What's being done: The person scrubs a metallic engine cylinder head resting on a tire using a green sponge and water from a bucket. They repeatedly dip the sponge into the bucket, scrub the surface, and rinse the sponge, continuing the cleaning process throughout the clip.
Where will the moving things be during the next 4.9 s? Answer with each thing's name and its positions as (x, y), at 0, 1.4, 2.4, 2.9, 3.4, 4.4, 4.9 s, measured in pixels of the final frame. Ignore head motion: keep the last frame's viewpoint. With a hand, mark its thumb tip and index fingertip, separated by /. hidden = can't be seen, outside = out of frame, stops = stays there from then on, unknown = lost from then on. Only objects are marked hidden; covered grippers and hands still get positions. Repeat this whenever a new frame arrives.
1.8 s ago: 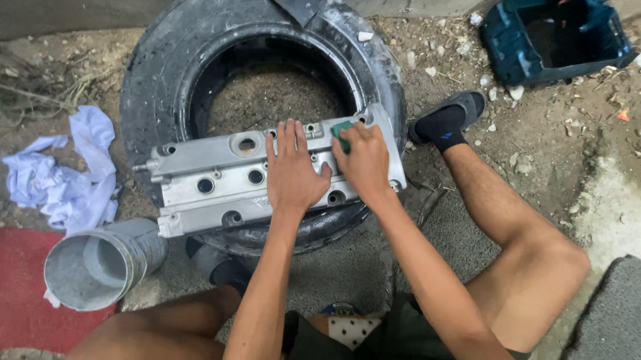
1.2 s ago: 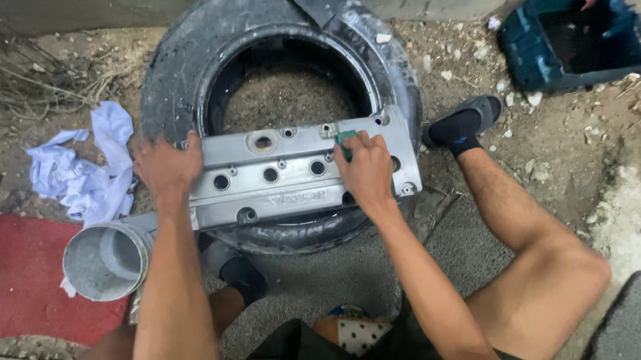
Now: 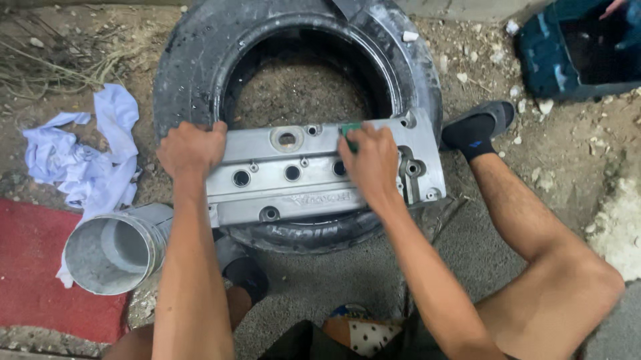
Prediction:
green sponge block wrapped in black sandpaper: (351, 135) (318, 132) (315, 134) (332, 131) (344, 120) (306, 123) (378, 155)
left hand: (218, 126)/(202, 132) (219, 126)/(208, 130) (222, 126)/(212, 130) (222, 125)/(212, 128) (223, 125)/(213, 130) (220, 124)/(210, 125) (347, 149)/(351, 136)
right hand: (341, 138)/(350, 133) (307, 137)/(318, 134) (305, 138)/(315, 134) (322, 138)/(333, 134) (335, 125)/(347, 122) (298, 127)/(308, 123) (399, 142)/(372, 136)

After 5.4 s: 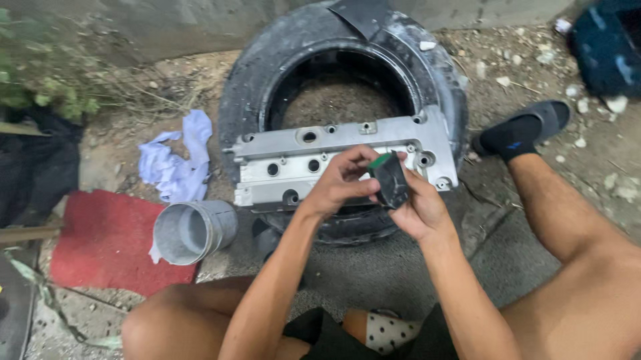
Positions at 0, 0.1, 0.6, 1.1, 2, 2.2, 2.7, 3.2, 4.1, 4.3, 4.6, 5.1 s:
green sponge block wrapped in black sandpaper: (389, 179) (388, 179) (250, 133) (284, 133) (252, 145) (286, 149) (247, 149) (255, 141) (257, 134) (288, 131) (260, 130) (267, 138)
left hand: (378, 186)/(379, 170) (380, 185)/(378, 172) (269, 132)/(254, 131) (297, 132)/(289, 130) (263, 143)/(257, 146) (295, 150)/(288, 154) (255, 150)/(247, 148) (262, 133)/(255, 134) (266, 127)/(260, 131) (304, 132)/(297, 130) (269, 126)/(261, 126) (277, 134)/(269, 136)
right hand: (407, 168)/(396, 158) (402, 168)/(385, 163) (430, 138)/(436, 141) (427, 148)/(433, 151) stops

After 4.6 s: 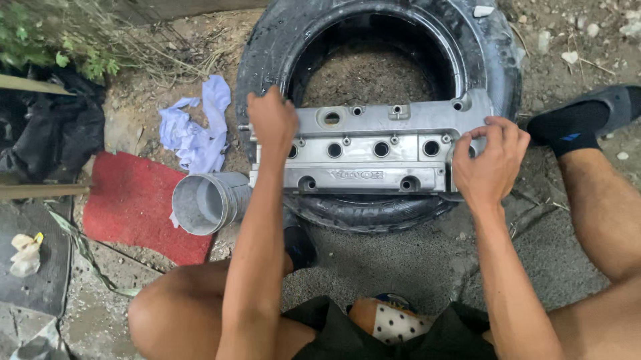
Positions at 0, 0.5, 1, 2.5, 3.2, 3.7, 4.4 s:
green sponge block wrapped in black sandpaper: (279, 103) (286, 113) hidden (357, 118) (417, 153) (421, 170) (413, 181)
left hand: (289, 98)/(281, 99) (297, 108)/(288, 110) (326, 116)/(321, 118) (369, 123)/(350, 119) (415, 158)/(405, 152) (405, 175)/(399, 165) (402, 192)/(394, 174)
right hand: (470, 138)/(474, 139) (468, 138)/(473, 140) (468, 136)/(473, 139) (464, 134)/(470, 135) (436, 153)/(440, 142) (424, 189)/(438, 168) (411, 207)/(426, 188)

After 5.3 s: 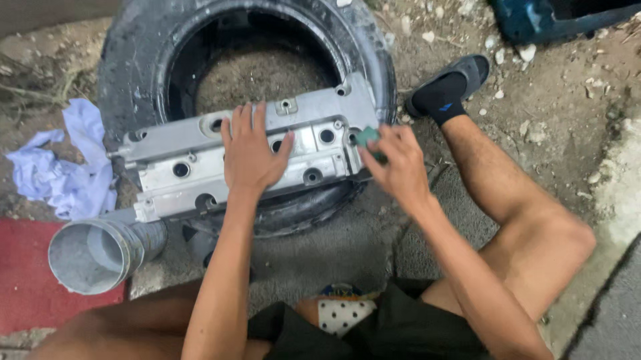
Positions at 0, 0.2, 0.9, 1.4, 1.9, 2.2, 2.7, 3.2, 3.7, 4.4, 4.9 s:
green sponge block wrapped in black sandpaper: (370, 142) (359, 106) (384, 95) (384, 105) (389, 153) (386, 157) (388, 174) (395, 200) (390, 195) (393, 198) (391, 202)
left hand: (291, 137)/(260, 105) (291, 137)/(262, 102) (293, 138)/(264, 106) (293, 140)/(263, 105) (291, 142)/(262, 105) (291, 142)/(262, 106) (292, 141)/(263, 105) (340, 173)/(336, 166) (393, 209)/(381, 187) (391, 219)/(387, 174) (390, 221)/(385, 175)
right hand: (362, 150)/(372, 144) (351, 116)/(362, 109) (372, 98)/(381, 96) (379, 107)/(379, 109) (378, 164)/(389, 157) (376, 167)/(386, 162) (380, 179)/(396, 167) (405, 191)/(405, 190) (398, 204)/(402, 198) (400, 213)/(394, 193) (390, 221)/(396, 195)

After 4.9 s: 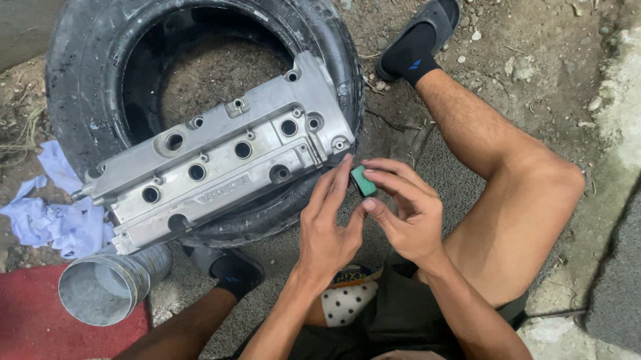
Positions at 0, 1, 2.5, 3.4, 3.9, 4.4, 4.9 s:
green sponge block wrapped in black sandpaper: (363, 182) (367, 202) (393, 196) (354, 183) (362, 187) (365, 197) (362, 203)
left hand: (366, 202)/(349, 156) (354, 196)/(352, 186) (379, 210)/(372, 207) (341, 184)/(340, 183) (347, 188)/(340, 190) (347, 190)/(346, 189) (346, 185)/(340, 182)
right hand: (365, 202)/(365, 174) (379, 202)/(382, 198) (421, 149)/(402, 175) (368, 191)/(360, 167) (384, 177)/(363, 186) (389, 185)/(369, 188) (384, 201)/(376, 193)

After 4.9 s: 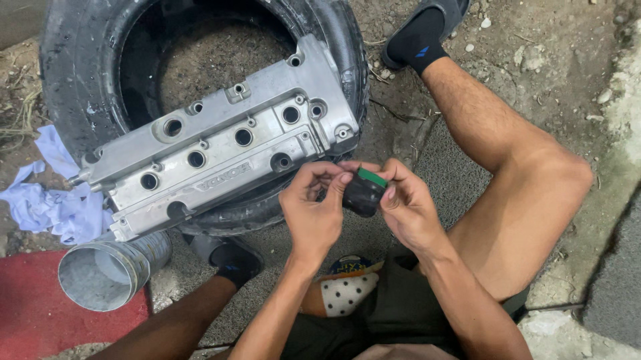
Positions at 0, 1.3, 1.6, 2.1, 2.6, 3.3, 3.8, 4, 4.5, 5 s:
green sponge block wrapped in black sandpaper: (365, 192) (390, 174) (386, 172) (374, 178) (370, 188) (393, 189) (399, 175) (378, 120) (323, 51) (361, 128)
left hand: (349, 173)/(343, 170) (386, 196)/(383, 195) (372, 185)/(355, 168) (373, 200)/(362, 157) (374, 207)/(366, 168) (402, 217)/(382, 178) (344, 167)/(341, 163) (235, 122)/(227, 122) (225, 125)/(202, 110) (227, 127)/(204, 113)
right hand: (388, 190)/(380, 183) (416, 160)/(387, 156) (413, 165)/(396, 167) (395, 187)/(387, 175) (396, 187)/(389, 194) (413, 149)/(394, 169) (408, 139)/(400, 155) (363, 105)/(374, 114) (314, 52)/(326, 48) (348, 120)/(360, 120)

